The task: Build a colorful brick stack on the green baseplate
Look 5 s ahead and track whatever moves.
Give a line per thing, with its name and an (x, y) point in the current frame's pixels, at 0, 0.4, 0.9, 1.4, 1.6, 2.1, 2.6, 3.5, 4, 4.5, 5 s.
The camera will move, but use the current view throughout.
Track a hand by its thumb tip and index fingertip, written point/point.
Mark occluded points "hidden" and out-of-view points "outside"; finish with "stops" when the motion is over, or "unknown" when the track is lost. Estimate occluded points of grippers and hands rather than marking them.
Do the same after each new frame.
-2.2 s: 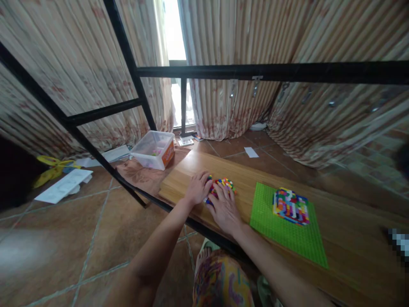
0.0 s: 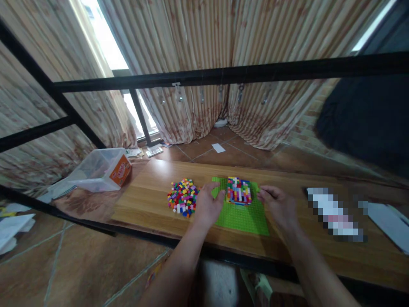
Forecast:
left hand: (222, 190)/(221, 184) (229, 194)/(225, 186) (233, 197)/(229, 188) (233, 198)/(229, 188) (233, 198)/(230, 188) (233, 198)/(230, 188) stops
right hand: (258, 188)/(259, 188) (253, 184)/(252, 185) (248, 188)/(249, 190) (249, 189)/(248, 188) (248, 190)/(248, 189) (250, 188)/(250, 190) (249, 189)/(250, 190) (249, 185)/(250, 187) (248, 184)/(249, 186) stops

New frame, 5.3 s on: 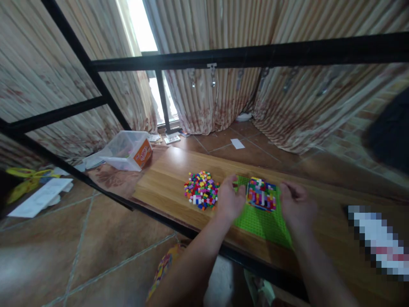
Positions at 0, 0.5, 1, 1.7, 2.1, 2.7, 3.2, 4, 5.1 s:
small orange brick: (213, 209) (213, 211) (242, 192) (266, 179) (265, 180) (265, 181) hidden hidden hidden
left hand: (241, 186)/(238, 175) (199, 167)/(197, 162) (218, 176)/(219, 171) (244, 190)/(245, 187) (244, 191)/(246, 188) (252, 195)/(256, 193) (244, 187)/(247, 185) (210, 169)/(211, 166) (230, 175)/(230, 173)
right hand: (280, 184)/(278, 184) (215, 210)/(214, 209) (242, 194)/(241, 193) (268, 180)/(262, 172) (268, 180)/(264, 172) (268, 179)/(264, 174) (270, 177)/(267, 173) (218, 195)/(215, 197) (267, 181)/(266, 180)

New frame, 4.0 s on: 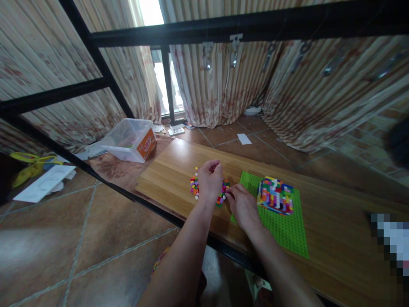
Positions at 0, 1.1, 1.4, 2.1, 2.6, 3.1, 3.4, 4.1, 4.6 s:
small green brick: hidden hidden hidden hidden (227, 183) (227, 183) (226, 183) (305, 180) (300, 184)
left hand: (221, 165)/(222, 162) (243, 173)/(243, 170) (242, 173)/(243, 171) (245, 176)/(246, 174) (223, 163)/(222, 160) (220, 164)/(219, 160) (221, 164)/(220, 161) (233, 167)/(232, 164) (245, 170)/(243, 167)
right hand: (227, 193)/(224, 195) (284, 182)/(282, 180) (282, 181)/(280, 180) (281, 181)/(278, 181) (282, 178)/(277, 175) (232, 185)/(228, 184) (228, 183)/(226, 185) (306, 181)/(306, 178) (300, 184)/(297, 182)

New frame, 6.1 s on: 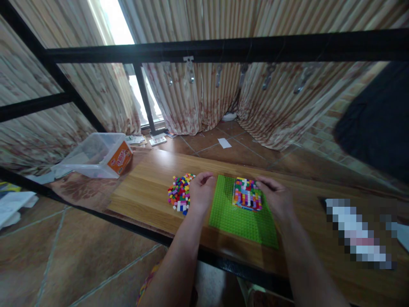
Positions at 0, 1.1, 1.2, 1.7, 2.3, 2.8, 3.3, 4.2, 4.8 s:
small red brick: hidden hidden hidden (203, 206) (226, 182) (237, 183) (241, 186) (233, 185) (234, 186)
small pink brick: hidden hidden hidden (201, 207) (222, 180) (235, 183) (239, 188) (230, 184) (231, 187)
left hand: (215, 178)/(214, 176) (187, 171)/(187, 168) (188, 171)/(187, 168) (190, 171)/(190, 169) (227, 185)/(226, 187) (239, 189)/(243, 192) (243, 193)/(245, 197) (231, 187)/(233, 190) (232, 189)/(235, 192)
right hand: (256, 181)/(256, 178) (199, 203)/(196, 206) (202, 202)/(198, 205) (205, 208)/(201, 208) (224, 185)/(225, 184) (239, 185)/(234, 182) (243, 188)/(240, 191) (256, 182)/(257, 182) (254, 182)/(255, 181)

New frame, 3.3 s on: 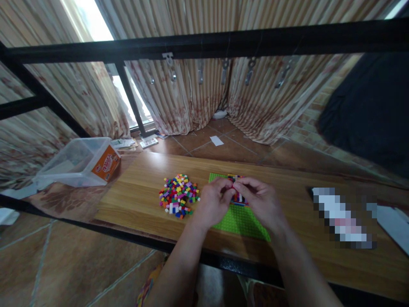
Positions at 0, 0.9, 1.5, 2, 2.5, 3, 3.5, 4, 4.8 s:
small red brick: (231, 183) (224, 182) (225, 184) (227, 183) (233, 183) (254, 177) (253, 179) (251, 179) (249, 178)
small pink brick: (230, 185) (221, 182) (222, 185) (224, 184) (231, 184) (233, 187) (229, 185) stops
left hand: (234, 190)/(236, 194) (222, 185)/(225, 188) (224, 187)/(226, 190) (227, 188)/(228, 190) (236, 188)/(235, 191) (235, 189)/(236, 194) (230, 187)/(231, 191) stops
right hand: (233, 185)/(231, 188) (247, 178)/(249, 178) (245, 178)/(246, 177) (255, 173)/(254, 172) (234, 185)/(232, 184) (254, 177)/(253, 178) (254, 178)/(252, 180) (252, 178)/(251, 181) (249, 177)/(249, 178)

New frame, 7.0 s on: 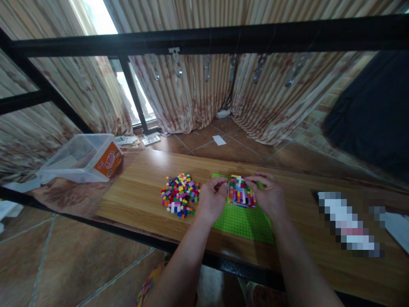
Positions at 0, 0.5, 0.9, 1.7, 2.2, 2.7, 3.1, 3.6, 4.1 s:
small white brick: hidden hidden hidden (199, 201) (201, 201) (213, 188) (228, 186) (261, 182) (250, 179)
left hand: (227, 185)/(230, 182) (226, 185)/(229, 182) (226, 186)/(229, 182) (191, 170)/(194, 167) (190, 173)/(191, 168) (214, 184)/(213, 191) (232, 185)/(229, 190) (232, 182)/(228, 186) (226, 184)/(226, 185)
right hand: (248, 180)/(246, 179) (248, 177)/(249, 173) (246, 177)/(245, 176) (240, 180)/(236, 179) (203, 202)/(202, 201) (214, 190)/(212, 190) (227, 186)/(227, 186) (263, 181)/(259, 181) (252, 180)/(249, 181)

